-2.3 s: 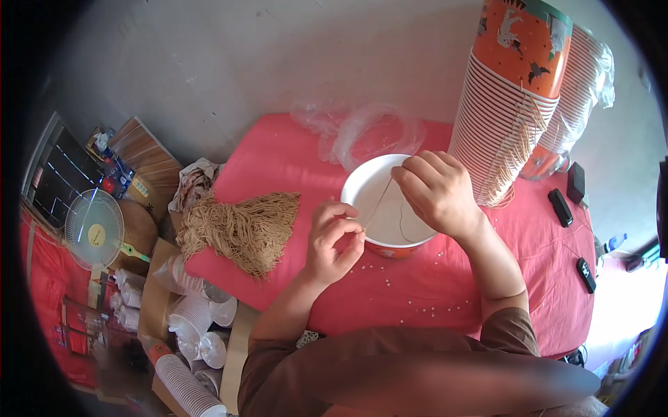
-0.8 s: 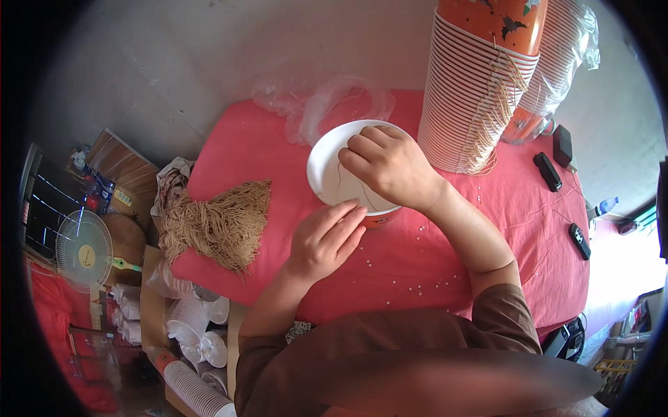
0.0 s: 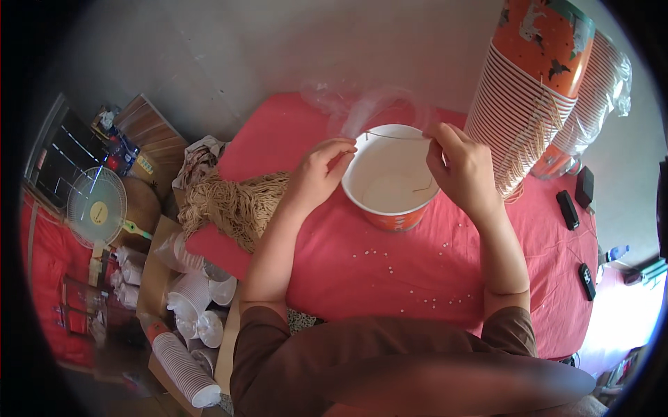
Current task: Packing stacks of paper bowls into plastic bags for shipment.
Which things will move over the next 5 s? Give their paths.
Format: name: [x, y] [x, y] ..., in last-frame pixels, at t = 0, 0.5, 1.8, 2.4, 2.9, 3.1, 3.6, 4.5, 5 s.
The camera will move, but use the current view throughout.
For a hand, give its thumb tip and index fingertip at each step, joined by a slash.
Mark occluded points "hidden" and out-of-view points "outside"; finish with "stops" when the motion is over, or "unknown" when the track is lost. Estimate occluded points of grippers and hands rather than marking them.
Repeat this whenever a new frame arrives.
orange Halloween paper bowl: [391, 177] [388, 172] [388, 172] [388, 172] [392, 173] [391, 172] [390, 166] [419, 149] [413, 156]
piece of tan twine: [415, 139] [399, 150] [396, 180] [387, 166] [385, 175] [396, 161] [397, 158] [431, 150] [424, 155]
left hand: [349, 155]/[352, 148] [400, 191]/[401, 184] [367, 189]/[367, 185] [378, 191]/[372, 186] [398, 220]/[389, 205] [379, 202]/[365, 194] [374, 199]/[374, 193] [376, 206]/[384, 196] [376, 198]/[377, 190]
right hand: [436, 150]/[431, 140] [410, 161]/[405, 154] [413, 169]/[411, 162] [394, 196]/[384, 184] [410, 178]/[408, 174] [419, 177]/[417, 172] [410, 190]/[410, 187] [406, 203]/[411, 197] [399, 201]/[397, 198]

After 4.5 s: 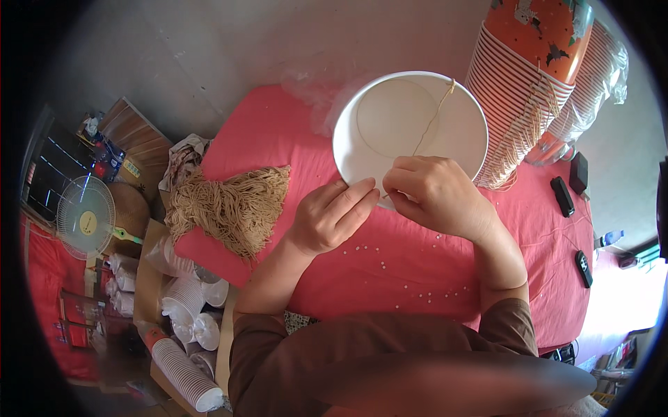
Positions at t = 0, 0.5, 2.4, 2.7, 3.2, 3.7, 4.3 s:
orange Halloween paper bowl: [409, 141] [403, 148] [397, 160] stops
piece of tan twine: [422, 141] [414, 146] [375, 195] [379, 195] [378, 183] stops
left hand: [365, 202]/[373, 191] [365, 193]/[365, 185] [328, 163]/[334, 156] [352, 174]/[354, 157] [362, 186]/[365, 176] [376, 191]/[376, 184] [366, 184]/[371, 185]
right hand: [396, 197]/[401, 191] [388, 195]/[387, 192] [395, 199]/[390, 194] [386, 184]/[374, 168] [382, 177]/[379, 174] [385, 189]/[372, 174] [393, 185]/[388, 174]

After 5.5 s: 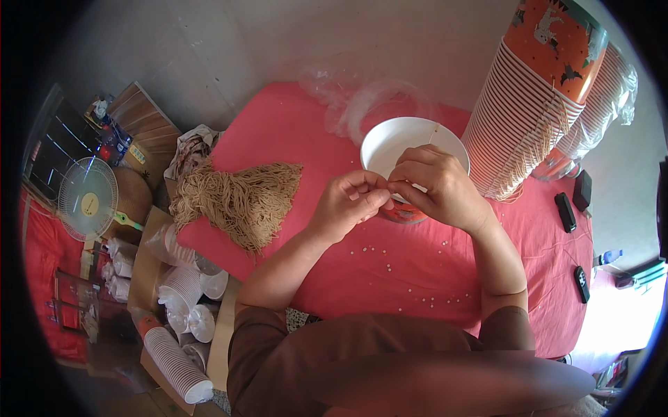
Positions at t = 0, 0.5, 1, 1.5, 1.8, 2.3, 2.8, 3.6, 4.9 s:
piece of tan twine: [394, 190] [391, 192] [425, 151] [418, 147] [422, 148] [423, 147] [424, 146] [388, 181] [420, 154]
left hand: [384, 194]/[389, 190] [386, 196]/[383, 190] [385, 193]/[383, 187] [376, 188]/[377, 186] [374, 185]/[375, 183] [371, 181]/[376, 178] [377, 188]/[380, 182] [373, 181]/[373, 178] [383, 192]/[380, 186]

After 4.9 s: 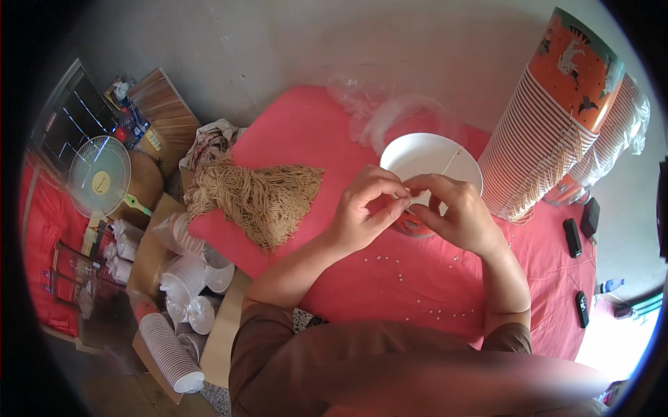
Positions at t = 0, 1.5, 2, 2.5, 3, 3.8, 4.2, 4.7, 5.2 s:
orange Halloween paper bowl: [428, 179] [436, 188] [427, 179] [439, 189] [450, 199] [594, 57] [583, 60] [576, 74] [577, 82]
piece of tan twine: [444, 170] [436, 178] [448, 170] hidden hidden hidden [598, 102] [579, 127] hidden
left hand: [405, 203]/[404, 196] [407, 216]/[404, 211] [400, 209]/[396, 195] [376, 177]/[375, 160] [375, 156]/[390, 156] [382, 175]/[387, 175] [385, 179]/[391, 179] [387, 181]/[392, 181] [390, 183]/[394, 183]
right hand: [421, 207]/[416, 190] [466, 158]/[469, 157] [473, 169]/[474, 165] [467, 236]/[471, 176] [491, 222]/[491, 168] unknown

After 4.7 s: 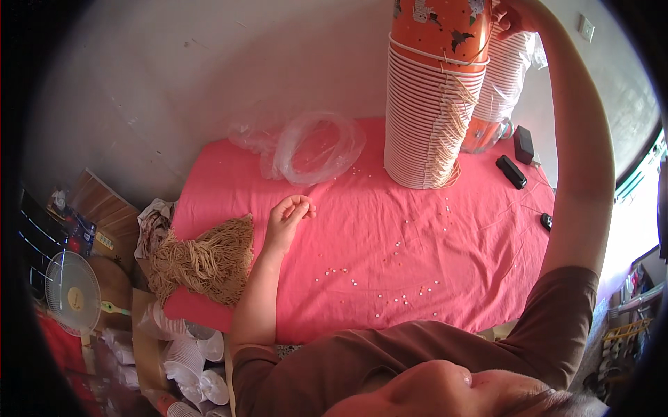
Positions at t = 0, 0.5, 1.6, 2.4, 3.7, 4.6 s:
orange Halloween paper bowl: [440, 26] [443, 34] [441, 29] [412, 40] [429, 32] [429, 32]
tall stack of paper bowls with twine handles: [433, 104] [433, 104] [432, 101] [408, 116] [420, 114] [420, 114]
clear plastic bag: [308, 147] [308, 147] [307, 145] [309, 101] [483, 11] [395, 10]
left hand: [307, 204]/[312, 202] [310, 205]/[314, 202] [289, 166]/[283, 163] [301, 79]/[289, 70] outside [413, 86]/[417, 77]
right hand: outside/[483, 2] outside/[491, 17] [455, 123]/[437, 125] [429, 118]/[425, 109] outside [507, 25]/[506, 14]

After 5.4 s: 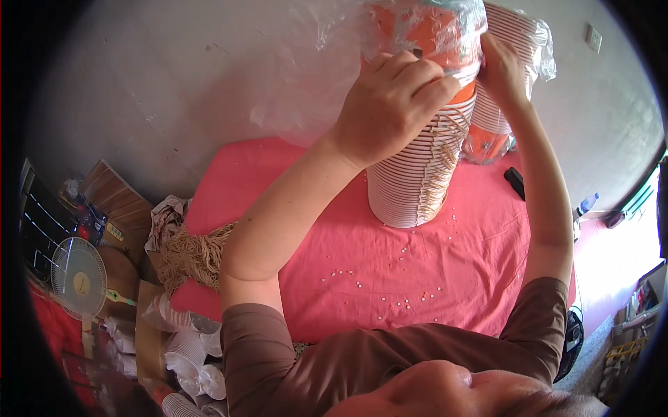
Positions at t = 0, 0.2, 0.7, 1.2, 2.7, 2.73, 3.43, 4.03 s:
orange Halloween paper bowl: [433, 44] [433, 44] [433, 44] [433, 44] [424, 53] [424, 53] [422, 57] [418, 59]
clear plastic bag: [381, 47] [378, 58] [416, 82] [426, 116] [421, 121] [421, 121] [419, 124] [423, 126]
left hand: [434, 97]/[452, 83] [416, 119]/[432, 109] [387, 188]/[393, 179] [377, 200]/[376, 189] [393, 229]/[378, 188] [392, 230]/[378, 189] [401, 176]/[354, 112] [406, 200]/[360, 137]
right hand: [475, 55]/[476, 38] [476, 102]/[477, 88] [462, 164]/[466, 160] [460, 206]/[458, 203] [437, 239]/[451, 185] [438, 239]/[450, 186] [453, 163]/[470, 121] [443, 181]/[460, 141]

